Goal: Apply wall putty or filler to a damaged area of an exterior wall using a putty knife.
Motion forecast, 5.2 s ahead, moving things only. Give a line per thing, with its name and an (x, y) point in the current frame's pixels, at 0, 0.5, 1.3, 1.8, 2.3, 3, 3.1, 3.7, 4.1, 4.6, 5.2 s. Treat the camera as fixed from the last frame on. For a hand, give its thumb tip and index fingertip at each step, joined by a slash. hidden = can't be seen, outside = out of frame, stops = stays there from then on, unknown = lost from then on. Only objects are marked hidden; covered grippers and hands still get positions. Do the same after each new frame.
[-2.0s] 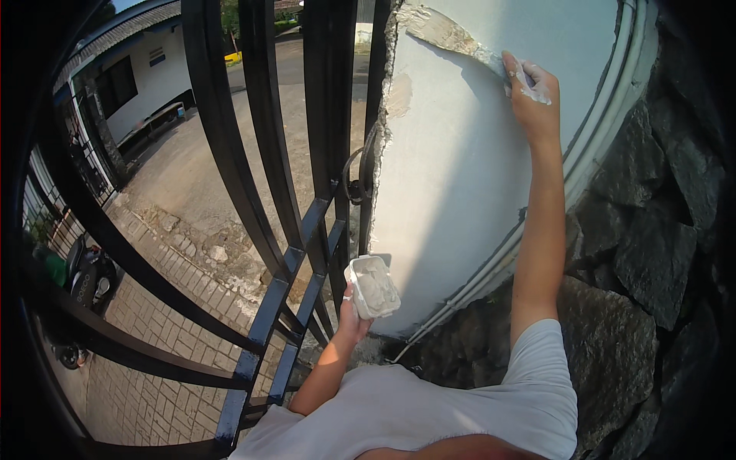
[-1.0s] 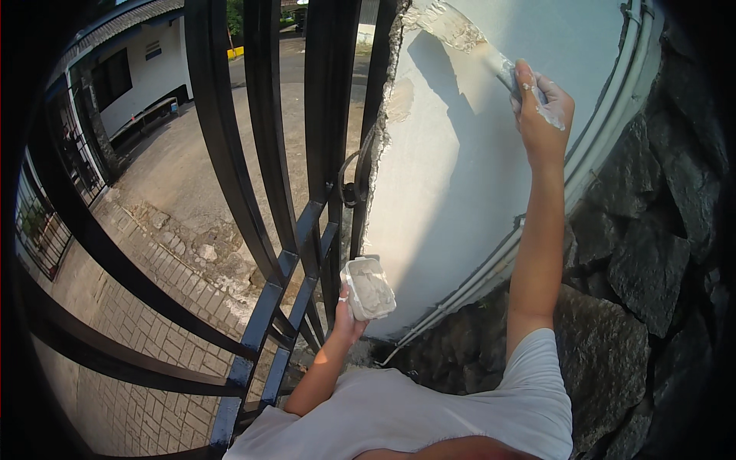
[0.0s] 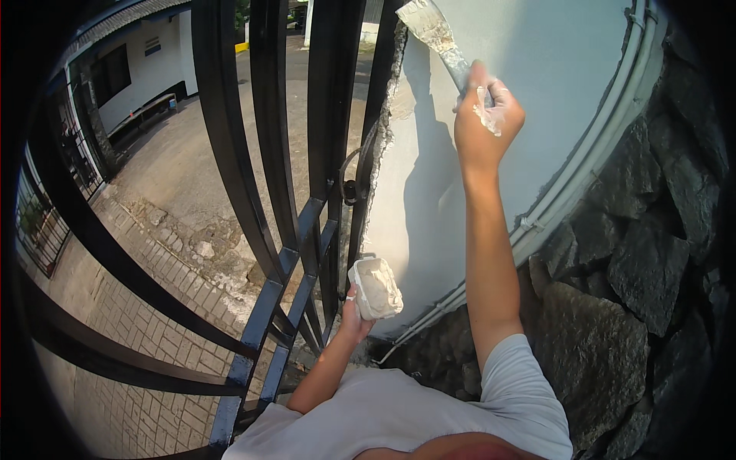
putty knife with blue-gray handle: (447, 49) (438, 58) (440, 63) (439, 66) (445, 95) (426, 210) (421, 252) (420, 319) (413, 319) (406, 326) (396, 325)
small white plastic tub of putty: (376, 287) (374, 286) (364, 290) (363, 295) (363, 294) (369, 301) (367, 301) (377, 303) (377, 301) (351, 308) (360, 313)
left hand: (352, 283)/(374, 277) (349, 281)/(371, 275) (340, 285)/(363, 278) (340, 292)/(361, 284) (339, 289)/(360, 281) (343, 294)/(368, 285) (340, 293)/(366, 283) (353, 293)/(373, 285) (352, 291)/(374, 282) (328, 300)/(347, 292) (335, 305)/(355, 297)
right hand: (472, 67)/(463, 84) (454, 82)/(446, 93) (462, 82)/(448, 95) (459, 85)/(452, 99) (468, 118)/(456, 127) (455, 223)/(445, 232) (444, 260)/(436, 270) (439, 324)/(432, 317) (438, 323)/(429, 318) (416, 332)/(425, 331) (422, 326)/(427, 320)

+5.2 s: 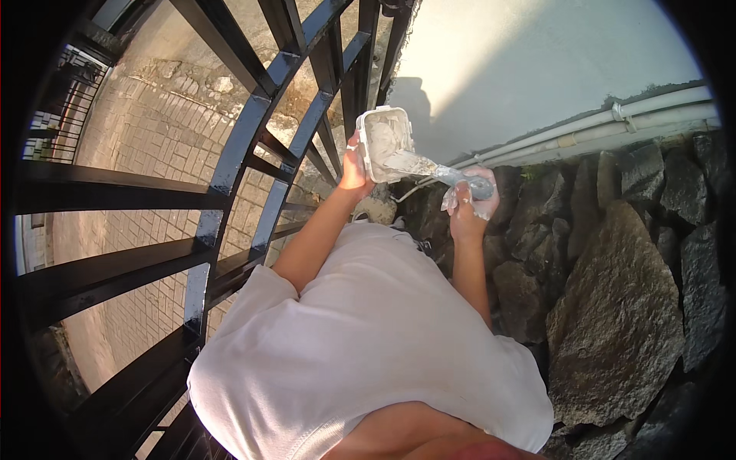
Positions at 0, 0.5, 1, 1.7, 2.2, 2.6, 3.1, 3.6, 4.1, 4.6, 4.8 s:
putty knife with blue-gray handle: (428, 168) (400, 171) (401, 177) (399, 154) (398, 155) (413, 171) (409, 167) (414, 160) (409, 153) (406, 148) (396, 148)
small white plastic tub of putty: (386, 144) (354, 130) (351, 140) (380, 138) (384, 137) (379, 131) (379, 131) (382, 127) (378, 126) (385, 132) (388, 138)
left hand: (356, 130)/(384, 124) (313, 120)/(347, 99) (308, 131)/(345, 106) (329, 124)/(372, 106) (343, 120)/(383, 110) (339, 115)/(379, 103) (341, 116)/(381, 104) (341, 114)/(380, 102) (341, 114)/(375, 102) (347, 119)/(382, 108) (353, 121)/(385, 111)
right hand: (460, 179)/(468, 173) (417, 192)/(427, 173) (422, 190)/(426, 182) (408, 167)/(415, 156) (410, 187)/(404, 155) (434, 197)/(426, 172) (423, 195)/(413, 168) (433, 188)/(424, 160) (425, 179)/(418, 156) (417, 169)/(415, 145) (404, 172)/(398, 148)

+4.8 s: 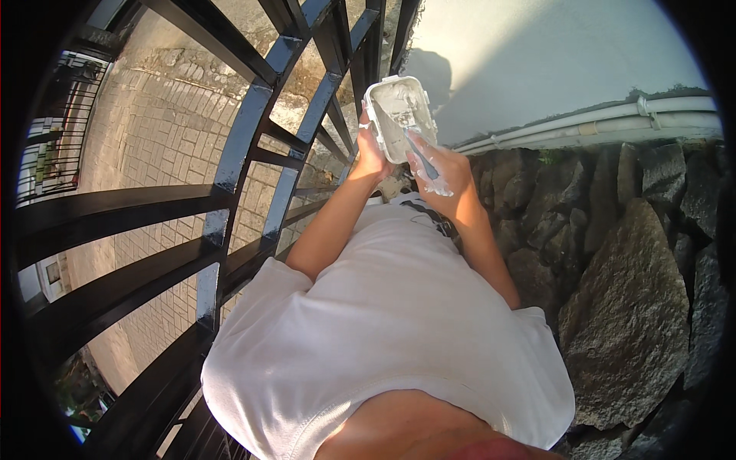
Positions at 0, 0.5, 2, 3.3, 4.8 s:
putty knife with blue-gray handle: (409, 131) (422, 144) (408, 140) (426, 153) (418, 149)
small white plastic tub of putty: (400, 118) (398, 115) (379, 111) (394, 117) (392, 110)
left hand: (362, 102)/(397, 91) (364, 90)/(398, 84) (346, 100)/(377, 88) (362, 97)/(393, 88) (356, 101)/(386, 89)
right hand: (417, 156)/(411, 131) (447, 183)/(428, 151) (414, 167)/(421, 148) (442, 167)/(436, 147) (431, 183)/(424, 149)

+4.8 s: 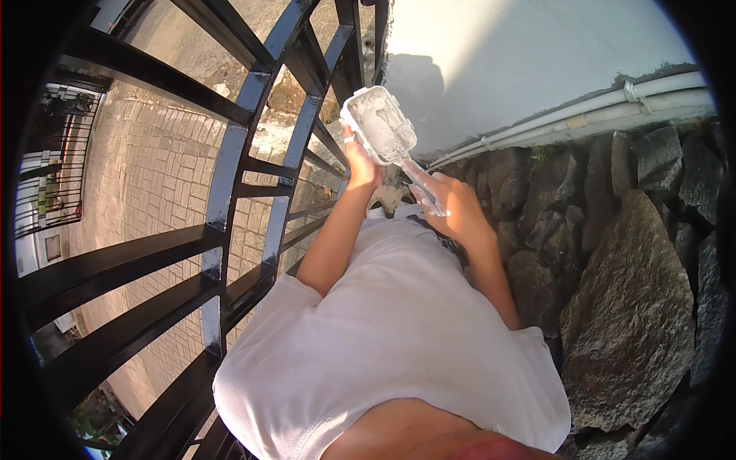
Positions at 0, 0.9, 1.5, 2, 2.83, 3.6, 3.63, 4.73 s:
putty knife with blue-gray handle: (406, 163) (417, 160) (437, 189) (419, 169) (440, 164) (427, 159) (426, 158) (455, 150)
small white plastic tub of putty: (378, 124) (401, 123) (388, 111) (392, 114) (397, 130) stops
left hand: (341, 120)/(371, 104) (362, 107)/(400, 98) (352, 97)/(389, 88) (346, 107)/(382, 88) (367, 118)/(385, 94) (354, 117)/(386, 101) (355, 116)/(387, 100) (357, 112)/(390, 102)
right hand: (422, 196)/(411, 162) (427, 197)/(418, 168) (453, 215)/(443, 189) (439, 188)/(432, 202) (459, 179)/(462, 174) (448, 191)/(447, 167) (449, 191)/(447, 166) (464, 184)/(463, 171)

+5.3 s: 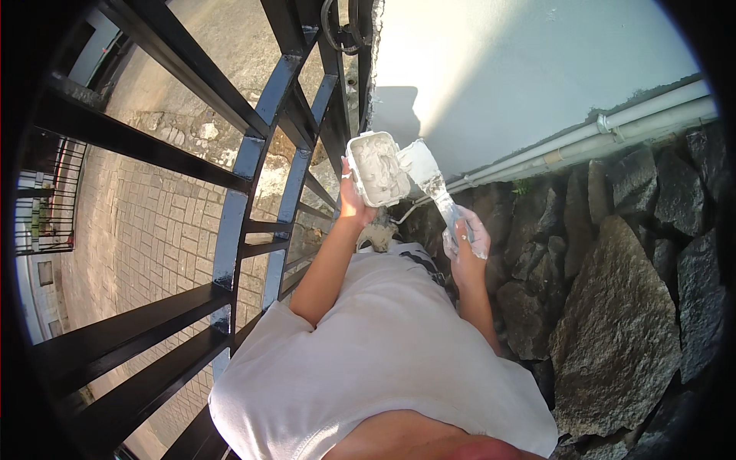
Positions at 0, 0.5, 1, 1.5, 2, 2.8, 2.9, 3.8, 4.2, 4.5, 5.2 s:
putty knife with blue-gray handle: (437, 191) (433, 147) (413, 123) (409, 126) (419, 121) (415, 106) (417, 105) (419, 128) (420, 133) (420, 137) (389, 87)
small white plastic tub of putty: (378, 169) (376, 162) (368, 178) (362, 186) (361, 187) stops
left hand: (343, 159)/(374, 147) (343, 151)/(374, 139) (335, 167)/(366, 156) (330, 178)/(357, 166) unknown
right hand: (454, 219)/(451, 207) (437, 175)/(444, 151) (437, 146)/(434, 122) (431, 141)/(425, 123) (440, 139)/(436, 121) (426, 111)/(437, 102) (424, 109)/(441, 103) (432, 144)/(439, 139) (432, 148)/(438, 144) (434, 154)/(438, 150) (387, 87)/(408, 75)

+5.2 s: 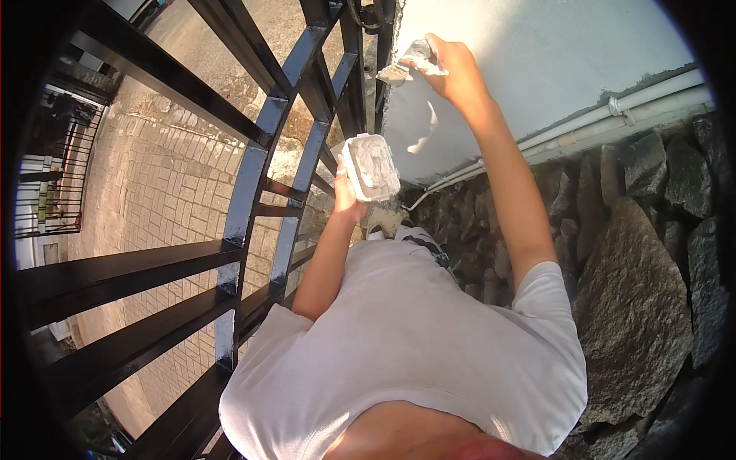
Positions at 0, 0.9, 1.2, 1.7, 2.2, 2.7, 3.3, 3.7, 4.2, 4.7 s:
putty knife with blue-gray handle: (407, 63) (420, 65) (444, 85) (433, 82) (438, 92) (426, 161) (427, 172) (410, 174) (440, 158) (425, 145)
right hand: (405, 63)/(426, 53) (439, 71)/(449, 72) (455, 86)/(468, 86) (443, 91)/(453, 90) (457, 103)/(464, 103) (453, 170)/(461, 165) (460, 179)/(459, 185) (442, 182)/(446, 187) (470, 177)/(465, 177) (426, 171)/(425, 157)

